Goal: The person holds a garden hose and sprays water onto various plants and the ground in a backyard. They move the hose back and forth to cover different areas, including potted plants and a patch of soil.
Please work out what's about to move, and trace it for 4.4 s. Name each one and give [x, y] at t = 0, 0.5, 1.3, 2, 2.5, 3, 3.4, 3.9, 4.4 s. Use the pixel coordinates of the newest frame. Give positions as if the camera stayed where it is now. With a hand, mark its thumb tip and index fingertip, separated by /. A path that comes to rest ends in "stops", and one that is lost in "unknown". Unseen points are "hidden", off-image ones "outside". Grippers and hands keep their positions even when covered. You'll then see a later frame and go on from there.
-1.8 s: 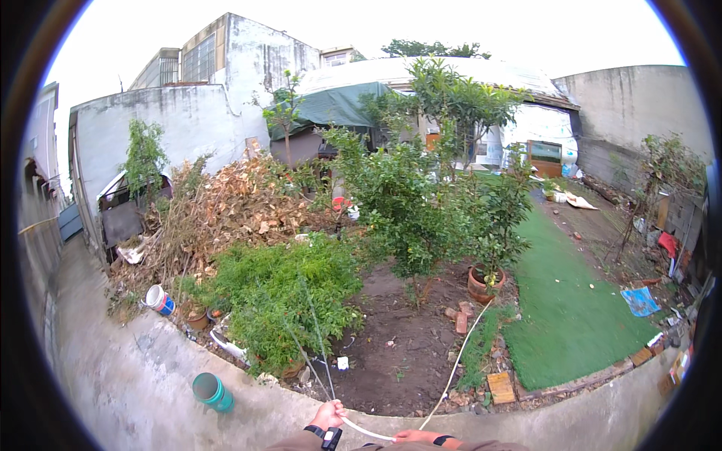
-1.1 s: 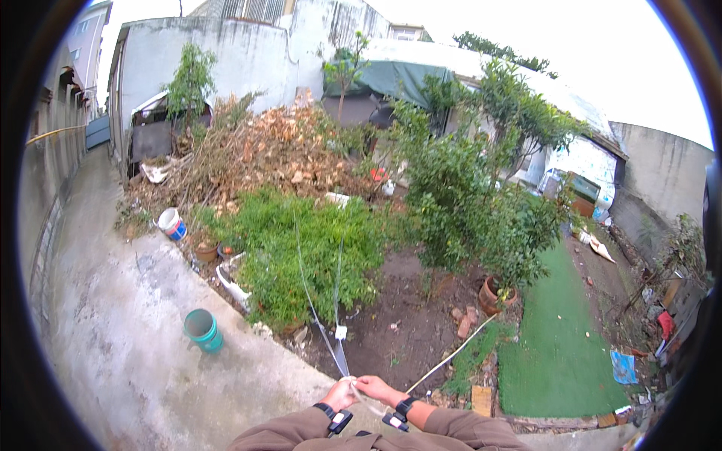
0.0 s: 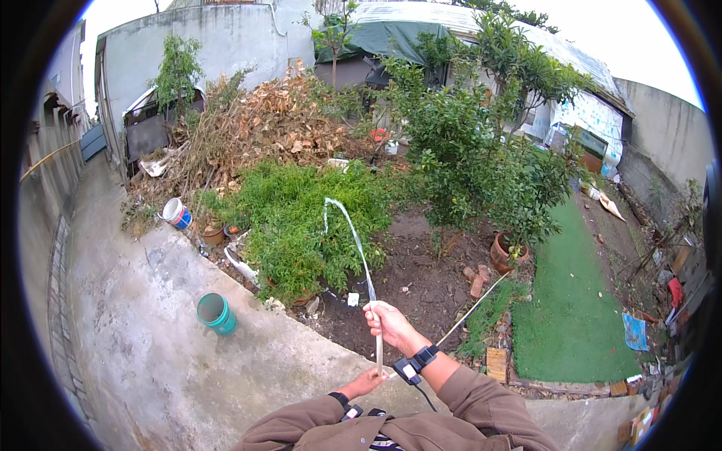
white garden hose: [379, 350] [375, 352] [407, 378] [380, 359] [371, 364] [372, 364] [380, 361] [388, 368] [385, 381]
left hand: [385, 378]/[387, 376] [390, 386]/[391, 383] [250, 392]/[251, 390] [389, 379]/[387, 367] [385, 381]/[387, 381] [386, 377]/[387, 378] [391, 378]/[391, 379] [393, 385]/[391, 383] [400, 395]/[402, 390]
right hand: [373, 307]/[367, 309] [358, 325]/[355, 328] [396, 361]/[393, 362] [360, 338]/[358, 341] [349, 334]/[346, 337] [349, 335]/[346, 339] [361, 331]/[358, 333] [370, 339]/[367, 342] [368, 350]/[365, 354]

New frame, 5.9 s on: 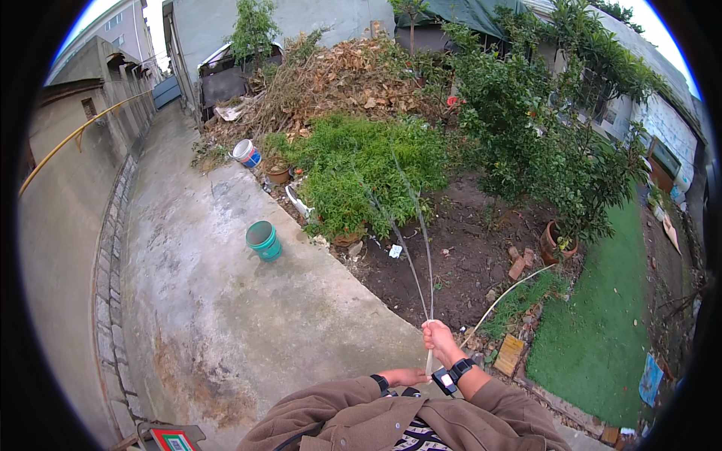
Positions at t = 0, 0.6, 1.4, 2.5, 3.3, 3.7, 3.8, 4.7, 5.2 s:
white garden hose: [430, 360] [440, 364] [429, 371] [410, 363] [413, 371] [422, 376] [423, 376] [438, 382] [439, 378]
left hand: [430, 379]/[433, 378] [435, 383]/[436, 385] [424, 390]/[428, 391] [415, 382]/[415, 381] [421, 388]/[425, 385] [428, 390]/[431, 389] [429, 391]/[433, 389] [430, 383]/[434, 383] [433, 383]/[437, 382]
right hand: [428, 325]/[423, 327] [442, 331]/[438, 332] [431, 340]/[427, 342] [396, 331]/[393, 335] [400, 343]/[397, 346] [410, 348]/[405, 351] [412, 348]/[408, 351] [441, 352]/[437, 355] [440, 348]/[436, 350]

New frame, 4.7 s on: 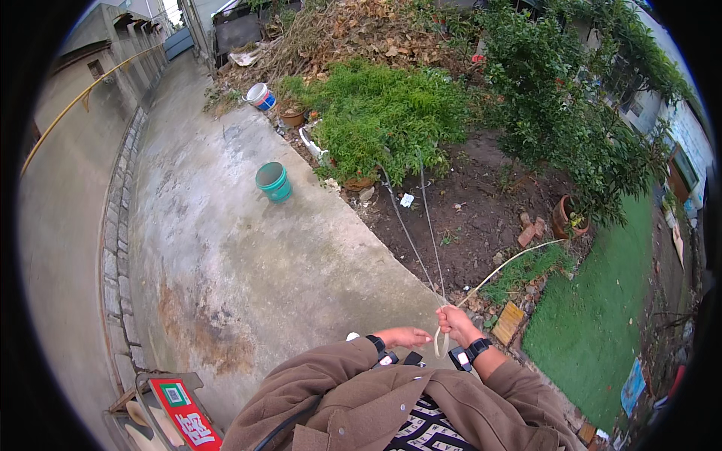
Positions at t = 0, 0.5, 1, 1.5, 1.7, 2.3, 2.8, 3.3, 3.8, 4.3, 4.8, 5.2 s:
white garden hose: [438, 341] [439, 336] [438, 329] [438, 328] [436, 329] [434, 331] [434, 331] [434, 331] [436, 331] [434, 315] [436, 316] [438, 326]
right hand: [444, 308]/[440, 311] [444, 303]/[439, 305] [445, 294]/[439, 296] [444, 296]/[439, 298] [441, 295]/[436, 299] [440, 299]/[434, 299] [440, 300]/[436, 300] [439, 301]/[434, 299] [442, 302]/[436, 299] [442, 295]/[435, 290] [444, 296]/[438, 293] [443, 300]/[438, 297]

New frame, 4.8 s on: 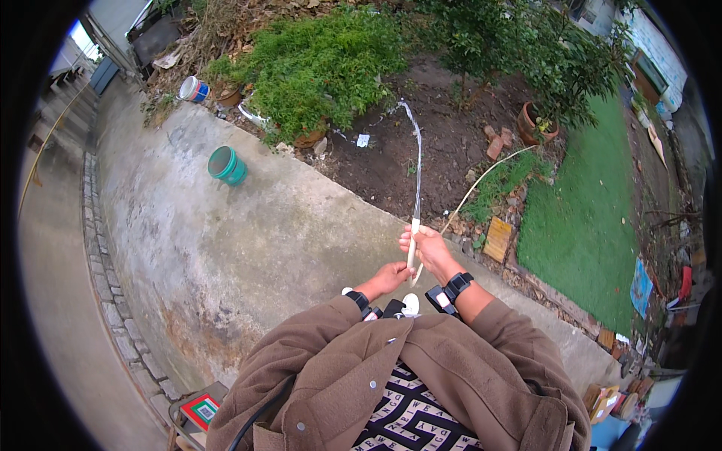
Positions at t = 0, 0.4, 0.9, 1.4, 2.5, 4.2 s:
white garden hose: [412, 254] [417, 263] [419, 268] [388, 258] [333, 189] [316, 116]
left hand: [413, 271]/[414, 275] [416, 271]/[418, 278] [399, 265]/[404, 270] [394, 278]/[400, 269] [336, 211]/[345, 214] [317, 134]/[324, 143]
right hand: [414, 230]/[407, 229] [414, 234]/[409, 233] [419, 232]/[414, 231] [381, 225]/[375, 223] [328, 144]/[324, 144] [321, 78]/[319, 77]

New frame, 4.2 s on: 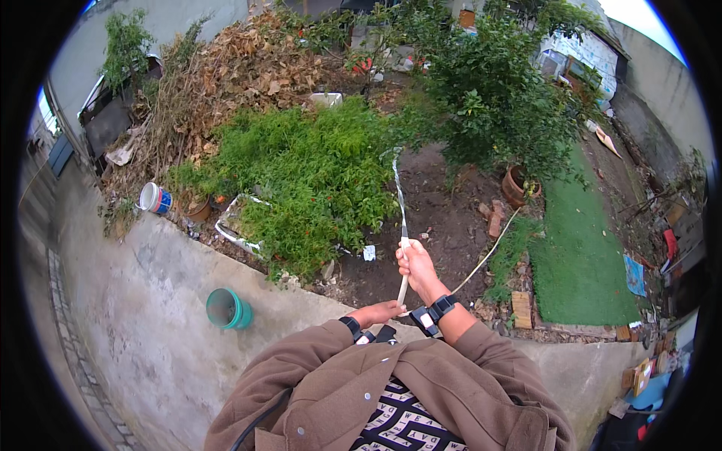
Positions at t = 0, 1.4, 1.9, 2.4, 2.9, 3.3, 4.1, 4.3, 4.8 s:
white garden hose: [403, 290] [399, 263] [375, 260] [376, 197] [374, 184] [350, 180] [358, 211] [357, 213] [352, 200]
left hand: [406, 309]/[404, 310] [400, 284]/[404, 284] [379, 279]/[386, 284] [383, 228]/[388, 221] [355, 171]/[363, 163] [343, 144]/[353, 145] [318, 144]/[324, 148] [315, 143]/[320, 146] [305, 127]/[309, 130]
right hand: [405, 245]/[401, 243] [392, 215]/[390, 215] [365, 214]/[364, 215] [366, 137]/[365, 138] [363, 135]/[361, 136] [349, 141]/[345, 145] [398, 261]/[405, 264] [405, 268]/[414, 272] [405, 256]/[415, 261]

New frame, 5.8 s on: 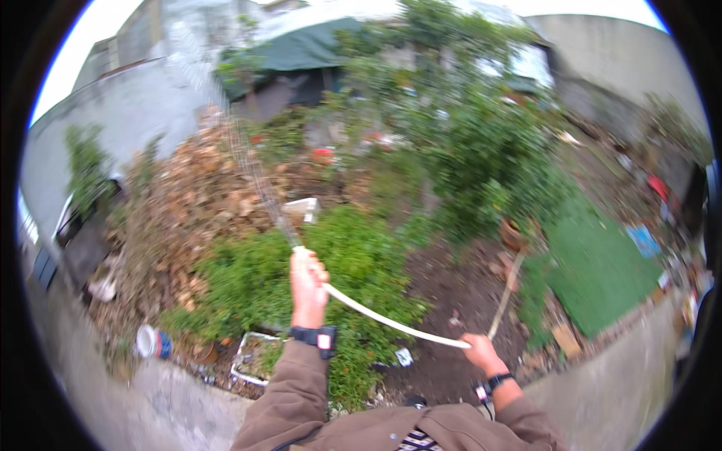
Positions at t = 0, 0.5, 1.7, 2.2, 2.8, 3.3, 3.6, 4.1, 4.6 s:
white garden hose: [393, 324] [401, 317] [393, 296] [381, 221] stops
left hand: [300, 251]/[307, 256] [316, 246]/[324, 250] [305, 226]/[313, 228] [295, 150]/[302, 152] [302, 150]/[309, 151] [305, 152]/[310, 154] [302, 154]/[311, 157] [300, 155]/[308, 158] [298, 156]/[304, 157]
right hand: [462, 344]/[461, 344] [462, 342]/[466, 342] [453, 326]/[459, 327] [446, 266]/[446, 268] stops

